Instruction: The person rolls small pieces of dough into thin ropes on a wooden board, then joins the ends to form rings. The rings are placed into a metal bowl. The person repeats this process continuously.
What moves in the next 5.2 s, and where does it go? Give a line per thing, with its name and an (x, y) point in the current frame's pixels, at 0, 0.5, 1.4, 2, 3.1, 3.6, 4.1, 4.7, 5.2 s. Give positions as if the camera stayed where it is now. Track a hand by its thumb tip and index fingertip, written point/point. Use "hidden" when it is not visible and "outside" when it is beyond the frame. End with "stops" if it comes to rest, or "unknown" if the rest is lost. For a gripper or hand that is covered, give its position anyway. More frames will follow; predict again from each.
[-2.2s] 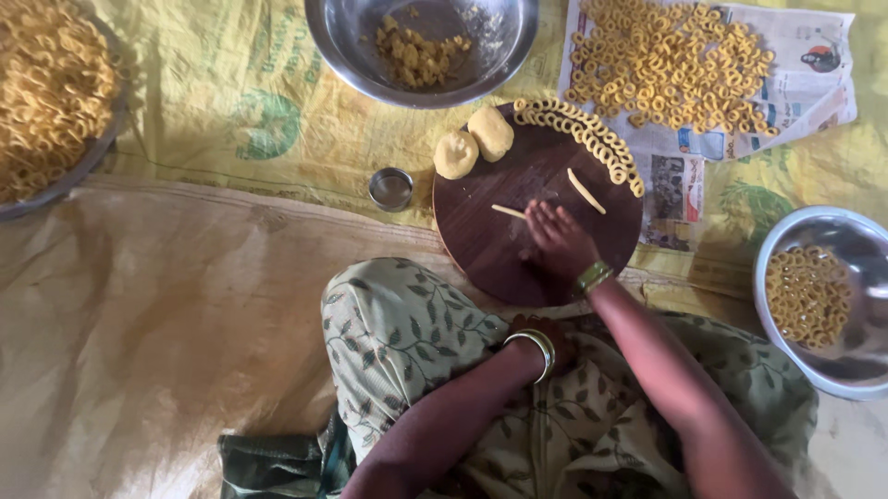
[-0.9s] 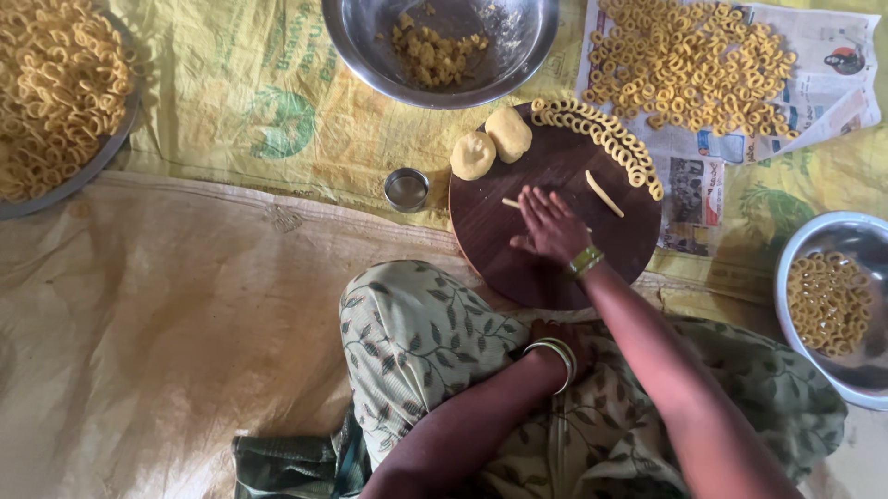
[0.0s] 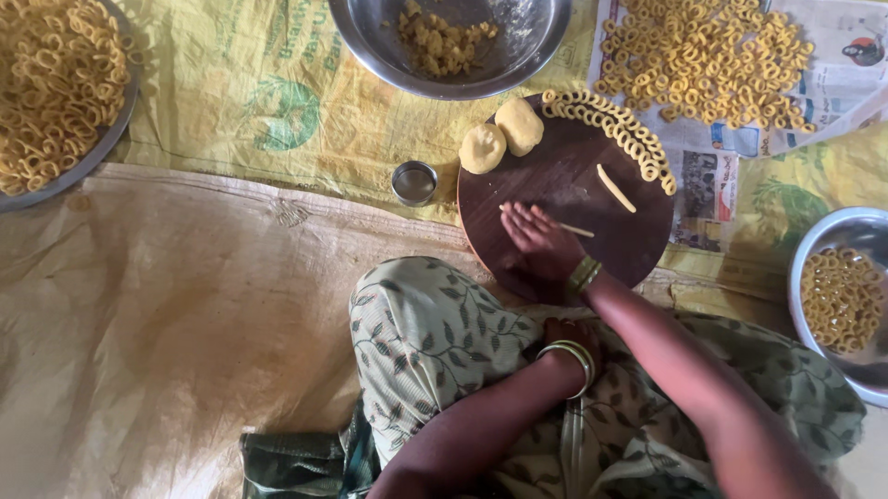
thin yellow dough rope / ring: (549, 222) (550, 213) (544, 225) (572, 249) (570, 230) (573, 237) (570, 243) (554, 242) (569, 241)
left hand: (591, 357)/(585, 330) (589, 364)/(585, 334) (596, 325)/(588, 311) (568, 235)/(573, 232) (565, 224)/(551, 201) (574, 235)/(556, 200) (565, 247)/(538, 184) (552, 233)/(515, 189) (559, 236)/(524, 208)
right hand: (506, 256)/(508, 209) (497, 241)/(506, 195) (549, 214)/(550, 205) (604, 250)/(598, 245) (586, 238)/(578, 232) (585, 241)/(578, 236) (589, 242)/(586, 222) (596, 233)/(594, 212) (585, 239)/(587, 226)

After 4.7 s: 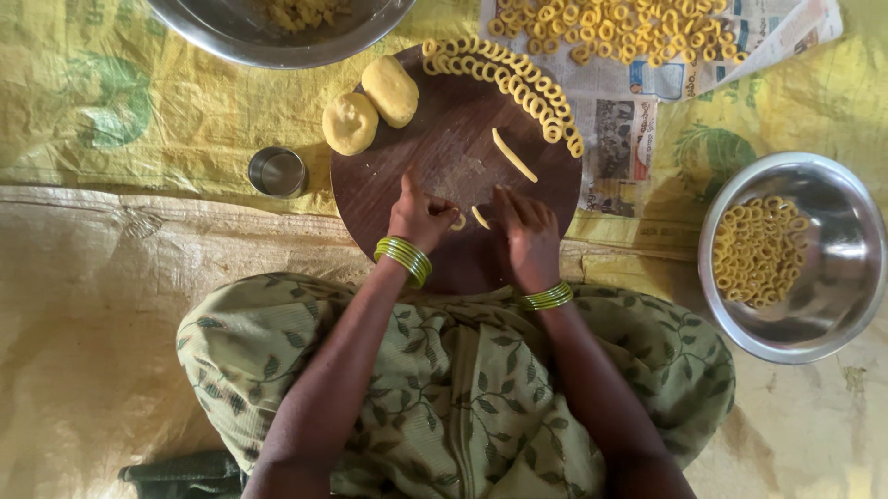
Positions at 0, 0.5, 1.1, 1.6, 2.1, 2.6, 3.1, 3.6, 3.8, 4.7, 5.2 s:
thin yellow dough rope / ring: (457, 220) (470, 221) (472, 226) (467, 222) (469, 220) (468, 215) (467, 214) (467, 214) (451, 214) (437, 173) (437, 173)
left hand: (453, 210)/(408, 159) (460, 215)/(425, 177) (464, 232)/(445, 184) (456, 219)/(432, 171) (456, 217)/(432, 169) (464, 221)/(432, 169) (456, 210)/(424, 159) (462, 214)/(420, 151) (452, 213)/(413, 153) (459, 205)/(468, 211) (472, 200)/(458, 182)
right hand: (497, 212)/(494, 188) (483, 222)/(482, 209) (493, 226)/(479, 210) (478, 226)/(477, 218) (494, 213)/(490, 203) (483, 220)/(476, 207) (480, 220)/(474, 209) (477, 221)/(472, 210) (507, 202)/(503, 194) (491, 213)/(492, 204) (495, 217)/(490, 206)

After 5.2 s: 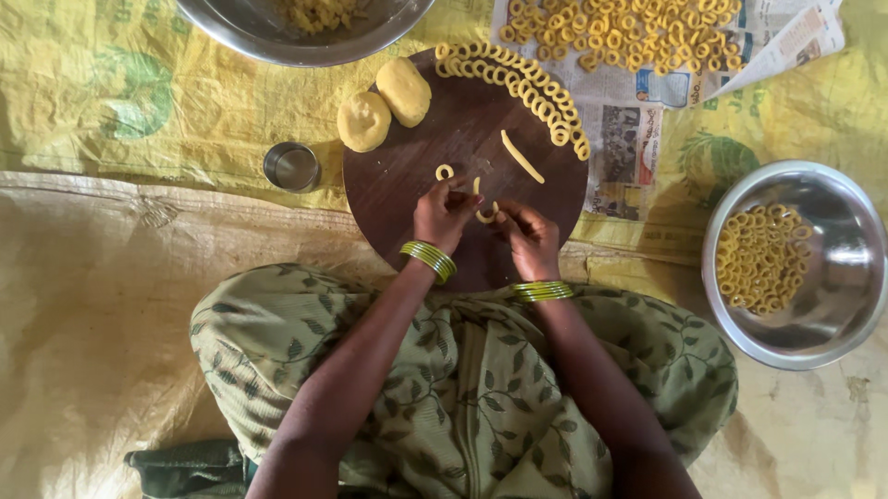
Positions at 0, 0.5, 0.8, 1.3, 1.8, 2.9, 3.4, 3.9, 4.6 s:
left hand: (478, 199)/(464, 181) (483, 200)/(471, 168) (481, 207)/(472, 164) (483, 213)/(476, 157) (483, 210)/(461, 153) (468, 205)/(431, 157) (477, 208)/(447, 173) (480, 220)/(462, 176) (481, 215)/(450, 168)
right hand: (501, 216)/(496, 205) (502, 213)/(498, 205) (500, 215)/(496, 207) (498, 217)/(500, 208) (498, 222)/(499, 212) (520, 214)/(506, 194) (496, 218)/(498, 198) (515, 229)/(497, 210) (498, 218)/(494, 208)

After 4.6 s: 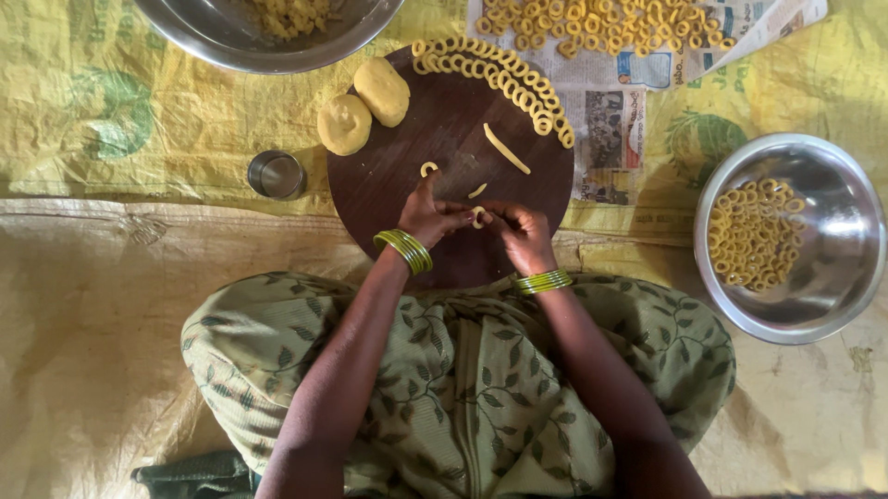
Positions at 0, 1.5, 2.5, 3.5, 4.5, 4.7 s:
thin yellow dough rope / ring: (429, 169) (420, 162) (439, 156) (463, 174) (569, 135) (563, 129)
short yellow dough rope / ring: (479, 218) (432, 170) (559, 129) (560, 121) stops
left hand: (469, 215)/(436, 170) (417, 157)/(379, 117) (435, 153)/(416, 119) (458, 170)/(438, 135) (466, 172)/(445, 133) (465, 171)/(445, 132)
right hand: (486, 217)/(482, 208) (441, 173)/(442, 164) (564, 134)/(572, 133) (488, 181)/(486, 168) (578, 137)/(588, 131) (581, 138)/(588, 131)

